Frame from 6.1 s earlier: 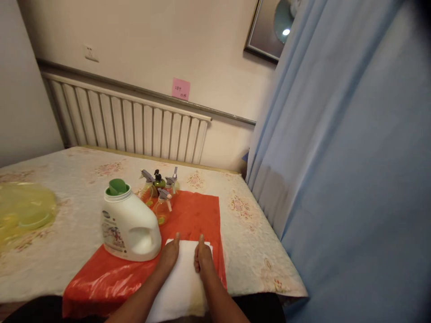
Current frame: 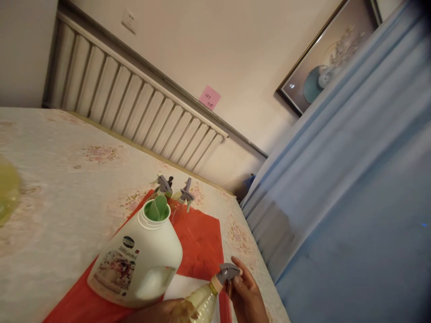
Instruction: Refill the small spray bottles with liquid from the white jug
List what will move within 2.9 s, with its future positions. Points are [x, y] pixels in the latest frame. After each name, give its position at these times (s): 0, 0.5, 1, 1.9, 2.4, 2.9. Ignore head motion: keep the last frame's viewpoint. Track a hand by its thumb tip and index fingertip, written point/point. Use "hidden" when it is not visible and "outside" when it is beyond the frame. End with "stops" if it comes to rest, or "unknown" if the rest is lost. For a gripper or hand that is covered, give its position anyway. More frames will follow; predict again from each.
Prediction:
gray and peach trigger spray head: [227, 274] [226, 275] [226, 275] [226, 286] [227, 283] [229, 278]
right hand: [236, 275]/[232, 259] [231, 274]/[230, 260] [231, 278]/[228, 258] [232, 279]/[228, 276] [237, 277]/[233, 279] [237, 274]/[233, 270]

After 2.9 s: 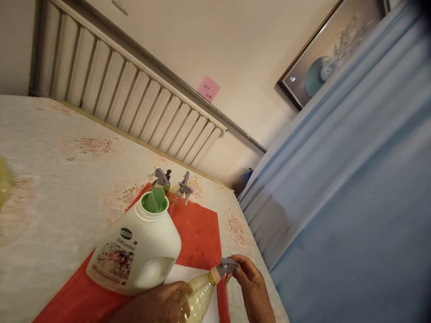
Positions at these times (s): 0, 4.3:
gray and peach trigger spray head: [226, 267] [207, 249]
right hand: [235, 264]/[230, 260] [212, 244]/[210, 244]

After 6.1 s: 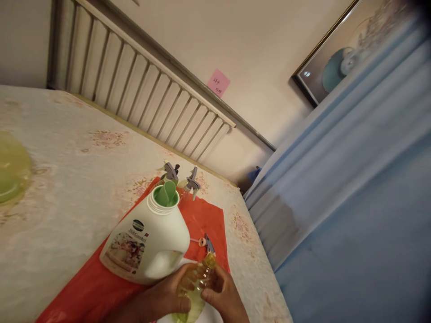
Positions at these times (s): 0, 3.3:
white jug with green spout: [148, 240] [251, 251]
clear yellow spray bottle: [193, 289] [169, 250]
left hand: [188, 310]/[204, 268] [173, 262]/[178, 239]
right hand: [203, 296]/[199, 269] [271, 251]/[275, 253]

